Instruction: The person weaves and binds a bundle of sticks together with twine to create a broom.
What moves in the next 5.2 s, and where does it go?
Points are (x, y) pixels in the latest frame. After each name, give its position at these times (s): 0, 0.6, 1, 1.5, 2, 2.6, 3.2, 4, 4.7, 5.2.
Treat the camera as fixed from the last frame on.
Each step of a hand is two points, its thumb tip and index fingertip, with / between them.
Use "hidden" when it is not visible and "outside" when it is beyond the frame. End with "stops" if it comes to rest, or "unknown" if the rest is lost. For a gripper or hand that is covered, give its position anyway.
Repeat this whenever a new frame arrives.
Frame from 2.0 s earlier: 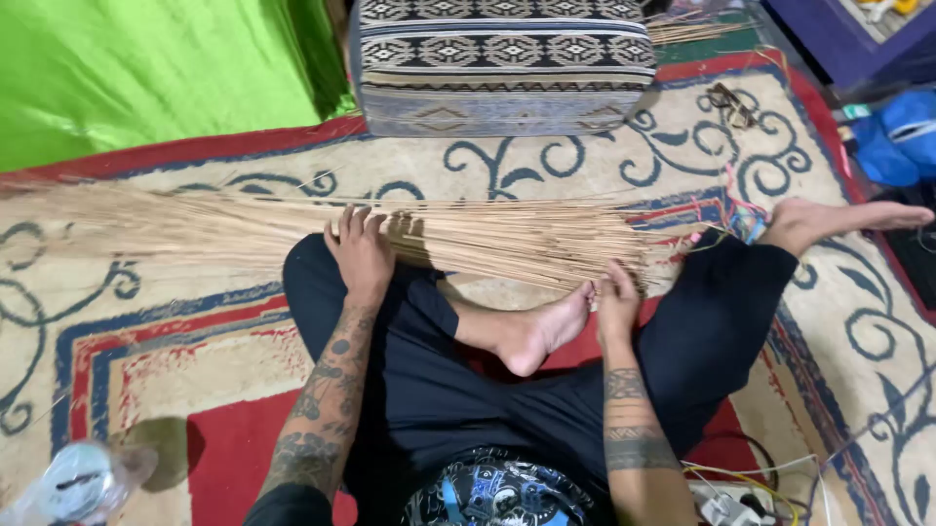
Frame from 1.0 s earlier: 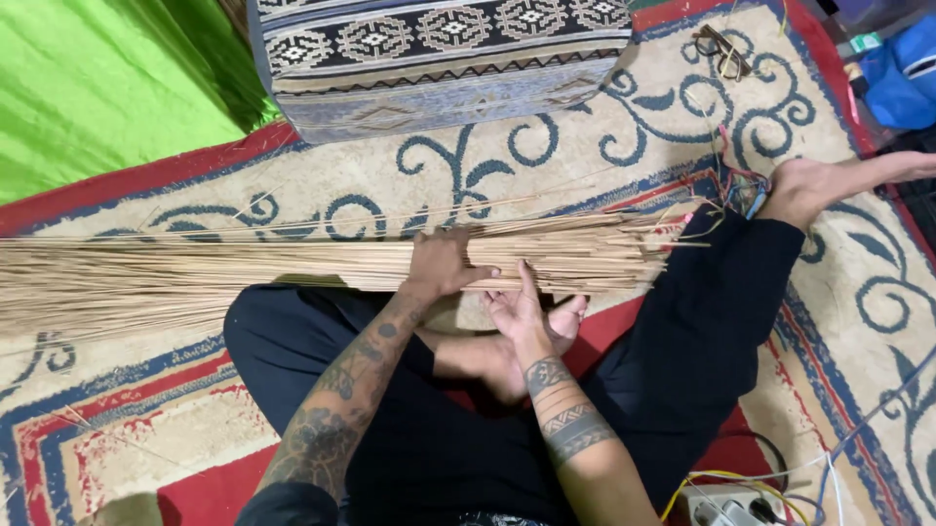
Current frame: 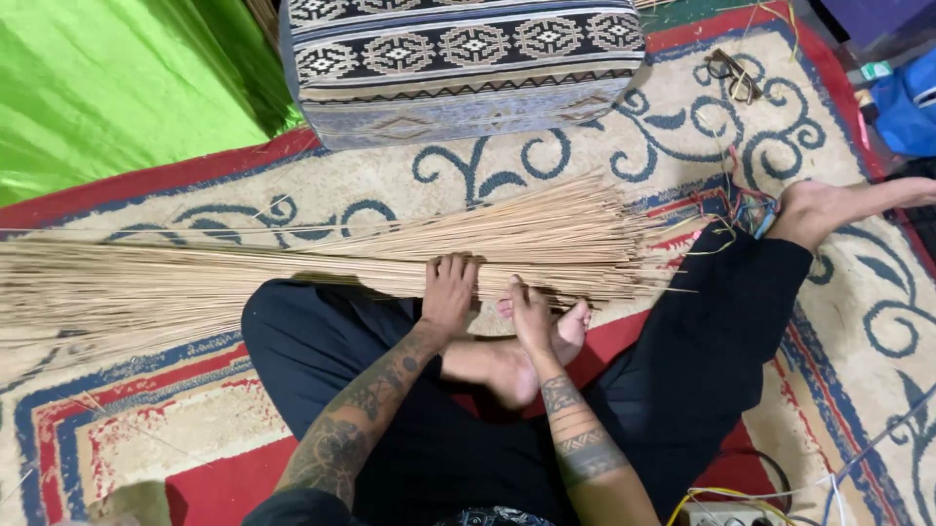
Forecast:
bundle of long tan sticks: (336, 267) (308, 273) (307, 266) (302, 263) (269, 291) (274, 282) stops
single thin tan stick: hidden hidden hidden hidden (458, 301) (476, 293) (464, 305) (574, 289) (565, 329) (580, 367)
left hand: (473, 303)/(473, 263) (451, 289)/(454, 280) (439, 280)/(440, 271) (450, 293)/(450, 292) (404, 298)/(400, 282) (368, 293)/(379, 282) (360, 290)/(365, 287) (489, 373)/(497, 366) (382, 302)/(391, 273) (396, 313)/(398, 294)
right hand: (512, 278)/(503, 296) (513, 289)/(505, 312) (527, 286)/(519, 308) (531, 291)/(522, 298) (598, 303)/(588, 302) (572, 304)/(566, 307) (525, 332)/(577, 293) (526, 319)/(525, 307) (577, 309)/(554, 298) (551, 345)/(527, 334)

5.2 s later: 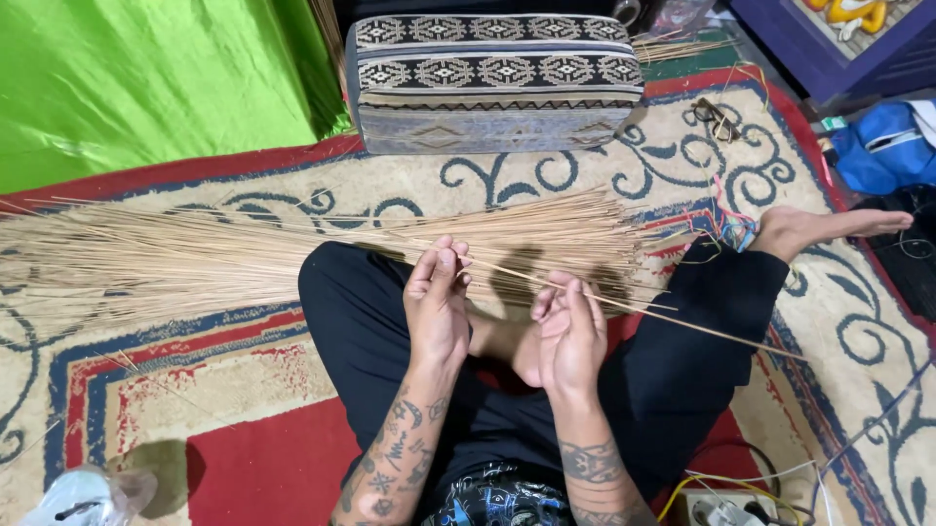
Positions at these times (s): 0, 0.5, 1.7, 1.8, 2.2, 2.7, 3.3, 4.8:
single thin tan stick: (600, 300) (572, 285) (539, 278) (522, 279) (506, 273) (479, 279) (484, 284) (484, 291)
left hand: (448, 253)/(449, 241) (397, 244)/(400, 243) (418, 257)/(425, 256) (388, 253)/(400, 251) (419, 256)/(423, 253) (487, 281)/(483, 265) (487, 281)/(486, 270) (388, 277)/(393, 273)
right hand: (577, 281)/(556, 275) (589, 281)/(573, 274) (595, 285)/(584, 275) (589, 284)/(578, 274) (577, 286)/(569, 276) (562, 290)/(553, 279) (537, 298)/(537, 279) (612, 294)/(602, 298)

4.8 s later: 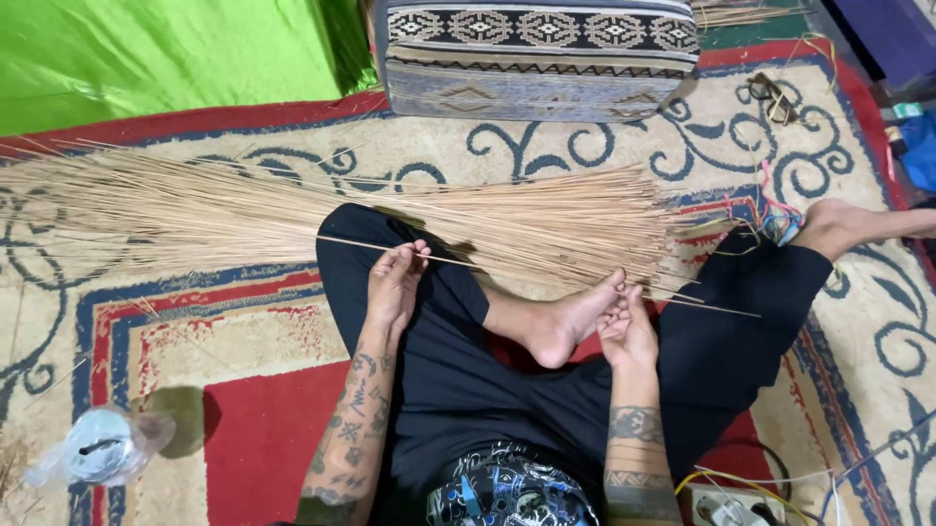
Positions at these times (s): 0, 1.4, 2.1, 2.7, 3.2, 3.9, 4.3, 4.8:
single thin tan stick: (505, 270) (510, 266) (506, 269) (519, 272) (538, 278) (540, 287) (527, 293) (644, 354)
left hand: (407, 249)/(412, 245) (421, 243)/(428, 237) (415, 243)/(426, 238) (414, 249)/(424, 240) (414, 252)/(423, 245) (420, 255)/(430, 245) (340, 256)/(361, 245) (444, 280)/(452, 261)
right hand: (638, 284)/(627, 287) (627, 289)/(626, 289) (629, 290)/(624, 291) (644, 290)/(635, 289) (646, 288)/(632, 287) (605, 297)/(597, 293) (645, 310)/(625, 306) (564, 324)/(552, 313)

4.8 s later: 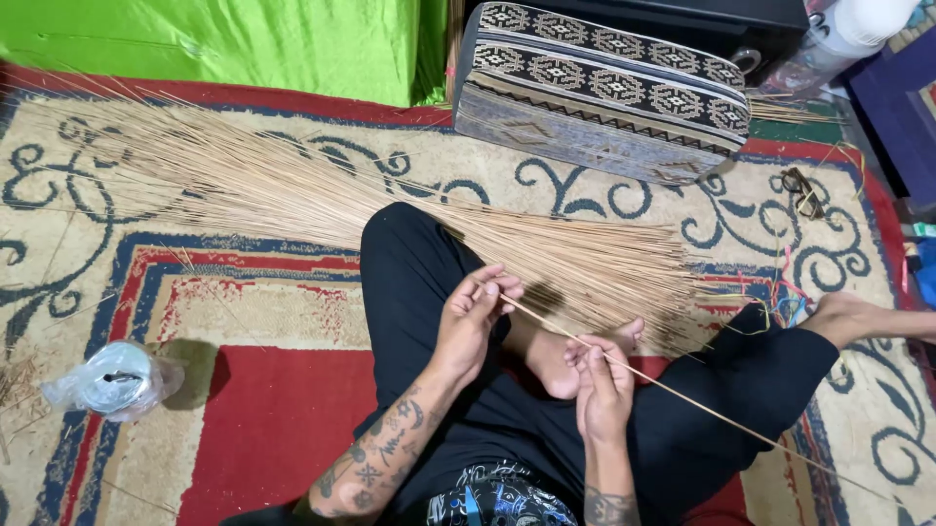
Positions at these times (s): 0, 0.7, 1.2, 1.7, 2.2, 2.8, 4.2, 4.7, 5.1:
single thin tan stick: (673, 392) (693, 361) (590, 328) (570, 309) (555, 302) (500, 297) (492, 286) (486, 277) (513, 290)
left hand: (494, 285)/(502, 269) (453, 271)/(456, 265) (509, 309)/(511, 297) (420, 260)/(423, 254) (442, 270)/(441, 261) (420, 267)/(423, 258) (389, 253)/(401, 245) (395, 252)/(403, 244) (403, 259)/(407, 252)
right hand: (596, 351)/(584, 338) (578, 319)/(563, 305) (547, 315)/(537, 307) (615, 321)/(603, 313) (644, 325)/(628, 321) (609, 326)/(608, 332) (646, 332)/(640, 341) (599, 332)/(606, 304) (687, 337)/(670, 330)

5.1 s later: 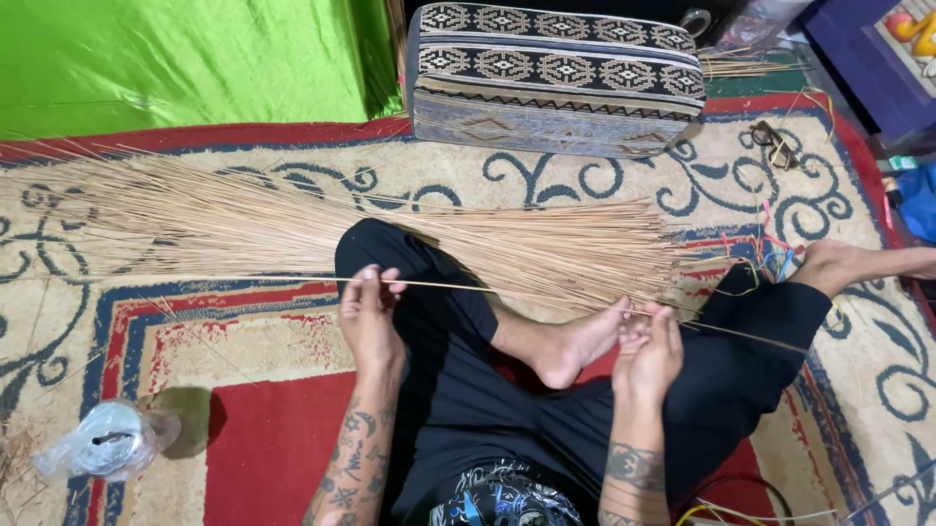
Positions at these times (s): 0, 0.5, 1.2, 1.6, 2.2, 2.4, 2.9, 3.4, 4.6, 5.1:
single thin tan stick: (483, 289) (582, 310) (596, 310) (449, 255) (413, 230) stops
single thin tan stick: hidden hidden hidden hidden hidden hidden hidden (479, 272) (646, 346) (673, 350)
left hand: (372, 274)/(375, 266) (536, 436)/(559, 404) (489, 349)/(507, 345) (438, 277)/(444, 268) (476, 263)/(475, 251) (500, 284)/(511, 273) (496, 268)/(500, 262) (538, 305)/(541, 295) (532, 302)/(550, 297) (501, 278)/(506, 275)
right hand: (667, 308)/(649, 304) (582, 309)/(567, 305) (610, 307)/(595, 301) (545, 319)/(537, 307) (541, 323)/(538, 315) (543, 323)/(539, 318) (543, 326)/(538, 320) (629, 312)/(618, 307) (565, 311)/(569, 300) (668, 339)/(653, 331)

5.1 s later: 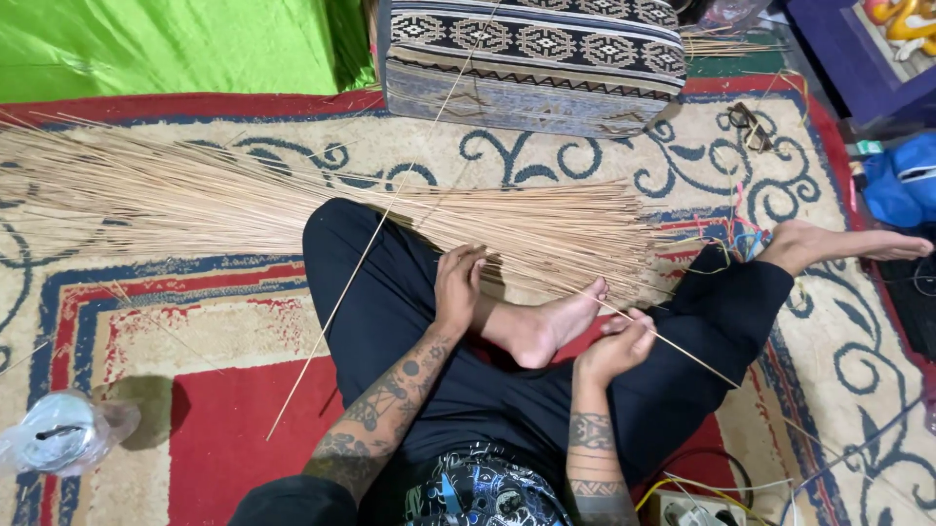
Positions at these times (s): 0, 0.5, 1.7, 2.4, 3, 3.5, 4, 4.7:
single thin tan stick: (651, 332) (651, 331) (599, 322) (579, 303) (586, 318) (576, 327) (563, 325) (488, 315)
left hand: (481, 261)/(486, 257) (463, 261)/(424, 235) (417, 252)/(424, 234) (298, 233)/(294, 233) (348, 258)/(365, 236) (471, 314)/(488, 294) (446, 287)/(449, 278) (490, 321)/(498, 294)
right hand: (647, 321)/(632, 313) (617, 301)/(599, 294) (615, 322)/(594, 315) (677, 322)/(646, 326) (624, 318)/(601, 316) (574, 319)/(555, 317) (583, 317)/(561, 315) (554, 317)/(534, 316)

